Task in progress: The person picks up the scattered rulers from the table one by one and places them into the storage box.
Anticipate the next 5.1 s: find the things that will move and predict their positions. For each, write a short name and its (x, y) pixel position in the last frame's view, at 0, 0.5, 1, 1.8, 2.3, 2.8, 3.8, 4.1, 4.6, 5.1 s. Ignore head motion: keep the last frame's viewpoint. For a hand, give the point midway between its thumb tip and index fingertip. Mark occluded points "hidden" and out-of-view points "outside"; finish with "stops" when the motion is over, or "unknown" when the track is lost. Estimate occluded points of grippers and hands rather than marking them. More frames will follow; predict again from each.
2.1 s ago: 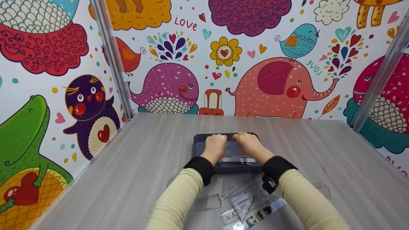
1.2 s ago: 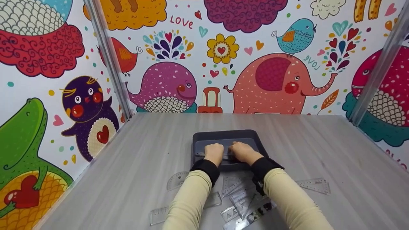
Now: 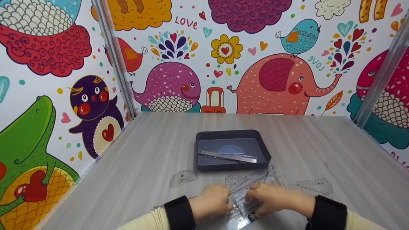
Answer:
shiny steel ruler: (254, 215) (253, 216) (252, 216) (251, 215) (247, 206) (247, 206) (237, 154) (232, 141) (231, 146) (232, 154)
left hand: (228, 205) (234, 221) (237, 223) (236, 228) (234, 222) (232, 218) (217, 156) (214, 147) (216, 147) (215, 154)
right hand: (252, 210) (254, 214) (256, 215) (256, 214) (256, 210) (257, 207) (249, 155) (243, 147) (246, 153) (245, 159)

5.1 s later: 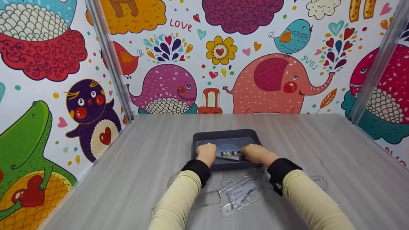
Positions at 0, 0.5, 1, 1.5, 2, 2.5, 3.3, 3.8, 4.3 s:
clear triangular set square: (238, 198) (238, 198) (238, 198) (240, 198) (241, 197) (243, 196) (242, 195) (241, 192) (238, 188)
left hand: (212, 154) (213, 156) (219, 178) (232, 205) (233, 211) (233, 214) (238, 208) (234, 195) (232, 183)
right hand: (242, 158) (246, 148) (253, 177) (253, 200) (252, 198) (252, 198) (253, 198) (251, 194) (251, 190)

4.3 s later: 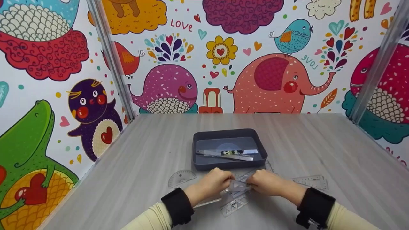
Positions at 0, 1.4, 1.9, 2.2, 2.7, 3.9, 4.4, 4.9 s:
clear triangular set square: (238, 187) (231, 148) (230, 152) (232, 153) (232, 153) hidden hidden hidden
left hand: (232, 181) (222, 148) (221, 155) (221, 158) (211, 176) (227, 201) stops
right hand: (251, 189) (239, 150) (241, 155) (241, 140) (252, 179) (249, 194) stops

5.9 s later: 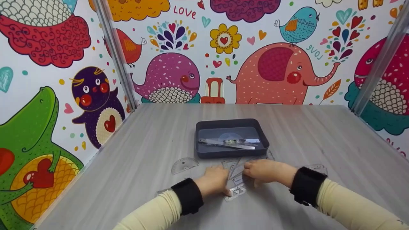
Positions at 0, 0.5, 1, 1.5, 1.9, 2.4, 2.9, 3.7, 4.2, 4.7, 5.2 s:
clear straight plastic ruler: hidden hidden (194, 192) (196, 191) (197, 190) (191, 189) (190, 189) (211, 171) (231, 144) (233, 138) (233, 144)
left hand: (227, 189) (223, 189) (219, 183) (222, 185) (211, 187) (178, 193) (171, 195) (198, 175) (217, 149) (220, 140) (220, 146)
right hand: (252, 183) (251, 184) (251, 177) (246, 177) (225, 184) (210, 185) (208, 187) (231, 171) (248, 146) (248, 141) (248, 147)

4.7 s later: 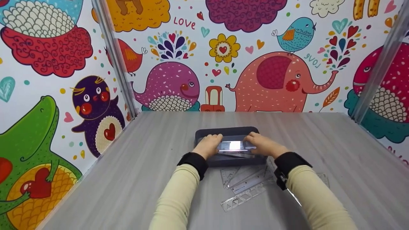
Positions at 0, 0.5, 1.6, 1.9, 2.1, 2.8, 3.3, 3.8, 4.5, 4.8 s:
left hand: (219, 148) (220, 154) (205, 169) (216, 178) (222, 183) (230, 187) stops
right hand: (247, 149) (248, 155) (259, 166) (247, 177) (241, 181) (237, 183) (238, 185) (235, 181) (237, 184) (238, 183)

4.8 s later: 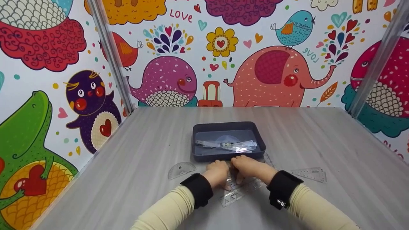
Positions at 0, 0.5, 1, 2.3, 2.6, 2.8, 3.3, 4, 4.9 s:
clear triangular set square: (231, 171) (232, 171) (233, 170) (233, 141) (230, 139) (227, 140) (226, 143) stops
left hand: (225, 181) (226, 185) (226, 184) (223, 148) unknown
right hand: (236, 178) (238, 182) (238, 179) (242, 145) (237, 141) (235, 144) (231, 149) (234, 149) (250, 185)

